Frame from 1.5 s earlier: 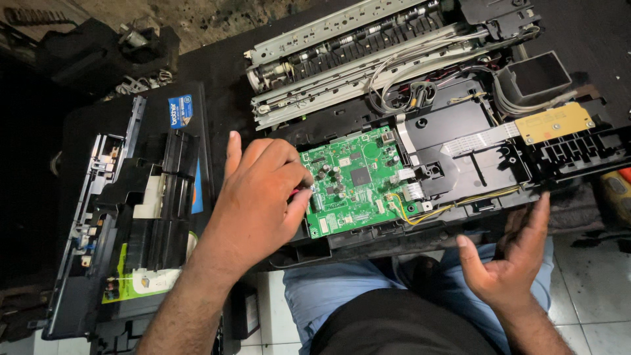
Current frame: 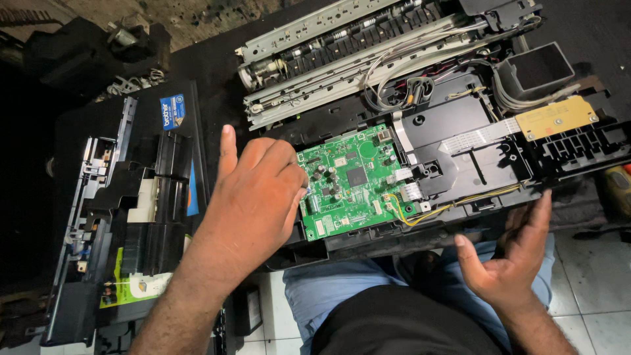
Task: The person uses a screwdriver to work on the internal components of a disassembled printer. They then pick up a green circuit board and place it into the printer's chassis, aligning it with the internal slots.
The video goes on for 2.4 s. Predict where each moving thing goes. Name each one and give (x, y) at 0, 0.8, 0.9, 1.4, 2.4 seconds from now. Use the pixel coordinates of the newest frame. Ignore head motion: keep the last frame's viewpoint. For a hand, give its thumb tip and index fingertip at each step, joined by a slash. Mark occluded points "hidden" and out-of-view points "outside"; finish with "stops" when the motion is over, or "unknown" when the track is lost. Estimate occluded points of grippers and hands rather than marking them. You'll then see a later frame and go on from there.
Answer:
left hand: (301, 191)/(296, 191) (301, 193)/(296, 196) (296, 191)/(295, 199) (285, 198)/(298, 197) (301, 188)/(289, 183)

